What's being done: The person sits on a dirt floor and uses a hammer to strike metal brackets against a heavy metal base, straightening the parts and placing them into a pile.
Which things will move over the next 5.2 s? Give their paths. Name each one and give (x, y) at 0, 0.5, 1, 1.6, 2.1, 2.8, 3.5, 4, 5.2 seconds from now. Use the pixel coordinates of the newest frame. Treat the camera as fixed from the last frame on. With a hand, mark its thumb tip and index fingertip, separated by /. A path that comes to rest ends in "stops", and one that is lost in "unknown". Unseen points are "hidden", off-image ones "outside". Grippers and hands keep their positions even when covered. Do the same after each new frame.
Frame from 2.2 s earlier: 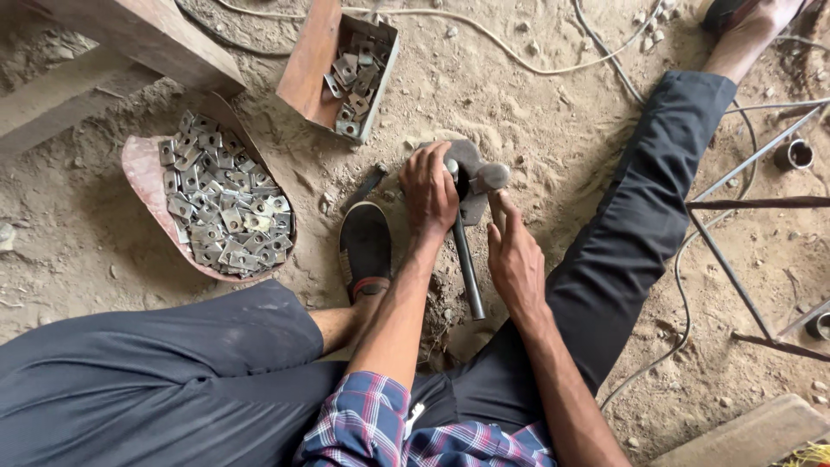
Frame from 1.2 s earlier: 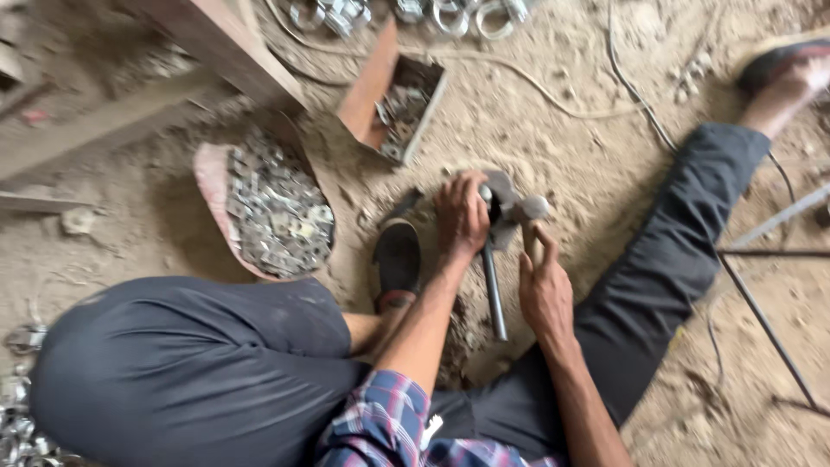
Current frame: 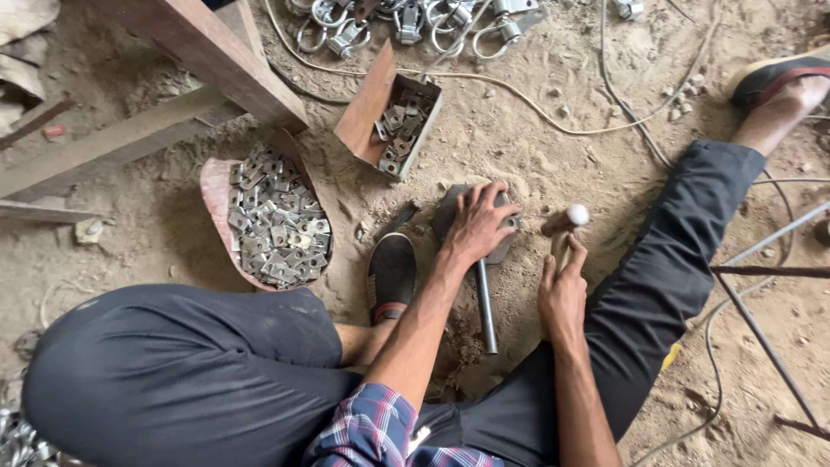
small metal bracket with hole: (508, 222) (392, 123) (375, 137) stops
small metal bracket with hole: hidden hidden hidden hidden hidden hidden hidden (257, 201) (504, 214)
left hand: (515, 234)/(518, 216) (404, 132)/(372, 122) (279, 204)/(255, 202) (272, 239)/(259, 259) (271, 239)/(263, 248) (270, 236)/(261, 252) (268, 234)/(267, 247) (251, 182)/(250, 187) (513, 219)/(510, 208)

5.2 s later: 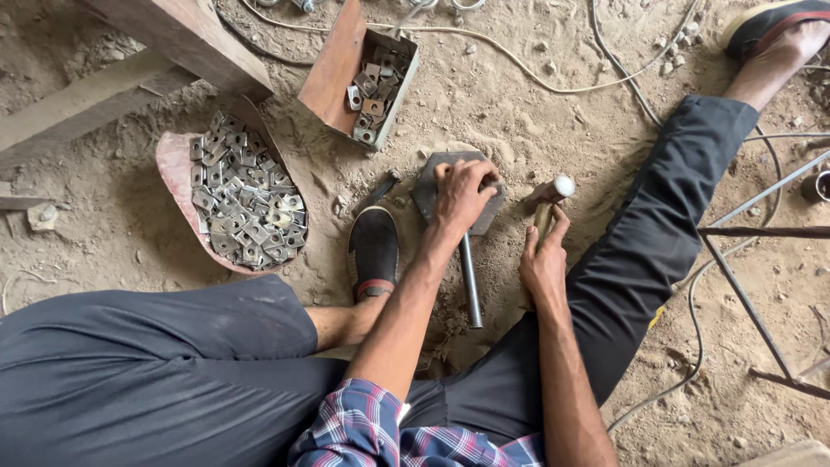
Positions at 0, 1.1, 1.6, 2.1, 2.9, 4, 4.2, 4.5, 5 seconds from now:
hammer with wooden handle: (543, 218) (549, 222) (556, 226) (541, 222) (533, 220) (512, 226) (514, 225) (554, 222) (587, 224)
left hand: (498, 190)/(495, 179) (500, 202)/(497, 187) (477, 175)/(479, 160) (438, 174)/(439, 148) (437, 178)/(437, 156) (436, 178)/(437, 154) (437, 178)/(438, 155) (465, 165)/(463, 150) (502, 193)/(497, 184)
right hand: (534, 226)/(558, 207) (539, 233)/(560, 215) (543, 232)/(565, 214) (529, 236)/(557, 210) (523, 231)/(542, 206) (507, 247)/(526, 214) (506, 244)/(525, 213) (543, 236)/(572, 214) (576, 229)/(606, 218)

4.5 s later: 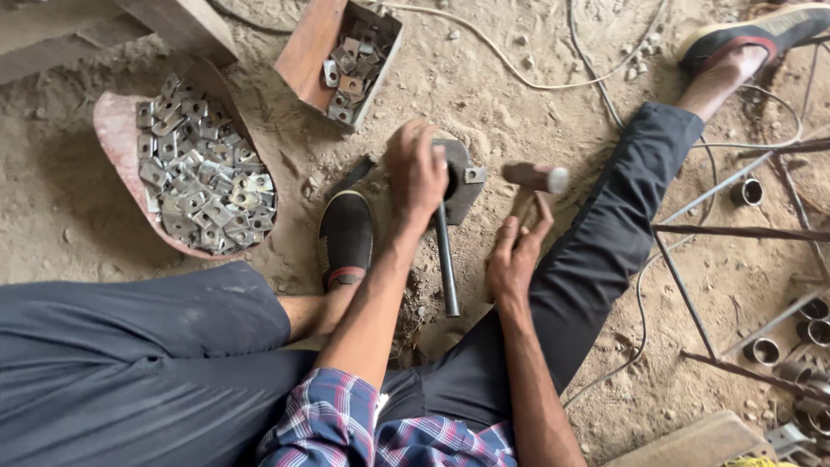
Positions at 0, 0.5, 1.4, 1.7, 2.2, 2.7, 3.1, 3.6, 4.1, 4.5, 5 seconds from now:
hammer with wooden handle: (524, 205) (554, 208) (538, 203) (481, 198) (488, 194) (493, 198) stops
left hand: (437, 142)/(436, 126) (470, 174)/(466, 165) (447, 152)/(450, 142) (429, 151)/(438, 138) (431, 154)/(436, 138) (430, 153)/(435, 142) (444, 155)/(436, 150) (441, 155)/(434, 147) (441, 154)/(432, 137) (441, 154)/(431, 133) (443, 154)/(431, 130)
right hand: (513, 219)/(540, 198) (544, 213)/(572, 204) (526, 214)/(556, 189) (477, 220)/(498, 188) (482, 219)/(498, 187) (484, 219)/(505, 186) stops

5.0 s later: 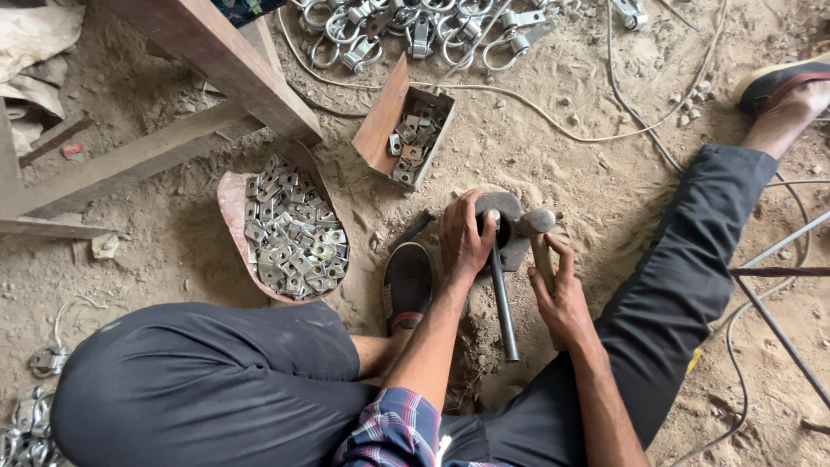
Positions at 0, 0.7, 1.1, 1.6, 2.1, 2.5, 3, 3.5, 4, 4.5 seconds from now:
hammer with wooden handle: (541, 250) (544, 251) (544, 250) (545, 250) (558, 245) (535, 245) (545, 253) (539, 255) (542, 248) (574, 254)
left hand: (490, 211)/(478, 191) (490, 212)/(479, 192) (491, 212)/(480, 192) (490, 212)/(482, 195) (481, 210)/(478, 190) (477, 208)/(477, 190) (476, 213)/(480, 193) (498, 214)/(500, 195) (521, 236)/(521, 219) (516, 225)/(514, 219)
right hand: (533, 269)/(552, 236) (535, 270)/(556, 239) (535, 269)/(557, 238) (535, 270)/(552, 236) (546, 259)/(567, 229) (528, 266)/(542, 232) (538, 272)/(557, 241) (531, 276)/(551, 244) (530, 268)/(554, 241) (565, 262)/(588, 244)

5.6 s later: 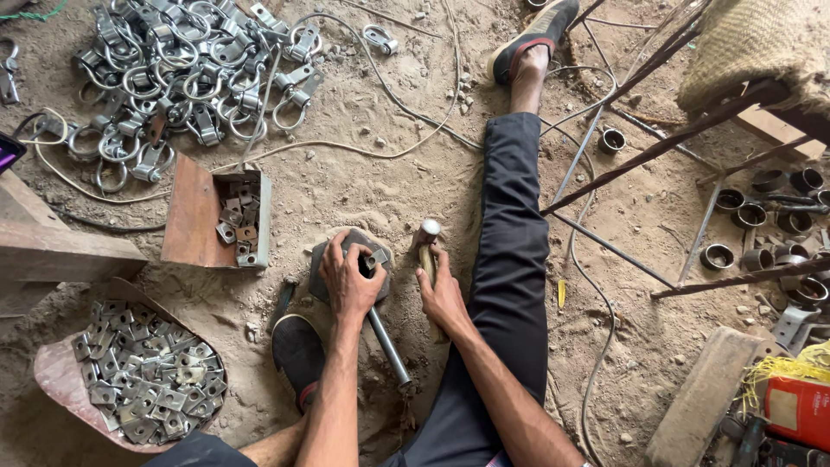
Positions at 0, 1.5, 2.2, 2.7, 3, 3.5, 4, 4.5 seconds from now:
hammer with wooden handle: (427, 257) (386, 273) (418, 252) (421, 261) (420, 259) (422, 259) (423, 255) (432, 260)
small metal bracket with hole: (375, 259) (358, 266) (369, 259) (314, 222) (181, 248) hidden hidden hidden
left hand: (379, 265)/(368, 258) (328, 276)/(318, 252) (375, 256)/(364, 239) (316, 224)/(313, 226) (147, 300)/(121, 305) (173, 348)/(144, 353) (164, 348)/(142, 355) (150, 371)/(127, 383)
right hand: (421, 268)/(435, 246) (387, 291)/(388, 261) (415, 272)/(427, 242) stops

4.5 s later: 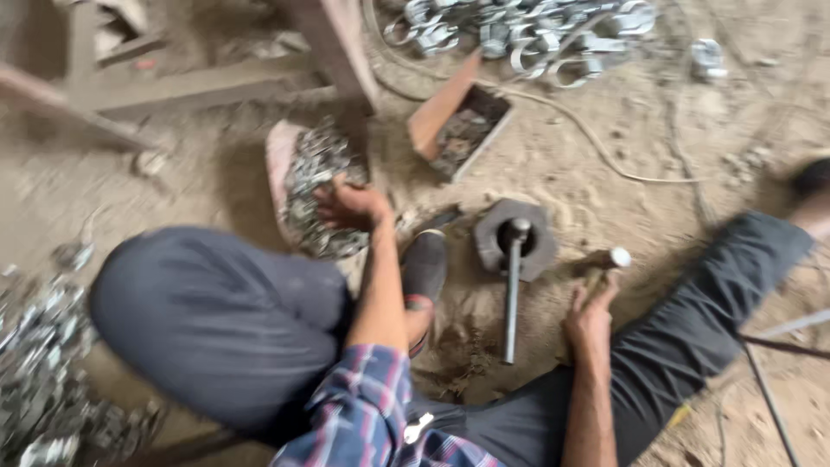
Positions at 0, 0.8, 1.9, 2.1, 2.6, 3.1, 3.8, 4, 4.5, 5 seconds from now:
hammer with wooden handle: (595, 280) (605, 285) (608, 286) (614, 281) (620, 279) (616, 275) (611, 281) (611, 283) (608, 281) (619, 281)
small metal bracket with hole: hidden hidden (580, 197) (590, 228) (587, 234) (578, 234) (571, 241) (581, 241) (568, 250) (576, 248)
left hand: (341, 185)/(325, 180) (347, 178)/(319, 185) (582, 188)/(586, 176) (593, 236)/(601, 222) (589, 243)/(599, 228) (576, 235)/(590, 229) (575, 235)/(588, 231) (584, 236)/(592, 240) (572, 236)/(590, 241) (580, 255)/(582, 241)
right hand: (572, 282)/(604, 266) (581, 288)/(616, 277) (594, 290)/(625, 279) (599, 290)/(631, 278) (605, 286)/(638, 274) (603, 284)/(635, 272) (596, 292)/(627, 279) (596, 291)/(628, 279) (592, 291)/(619, 279) (608, 292)/(640, 280)

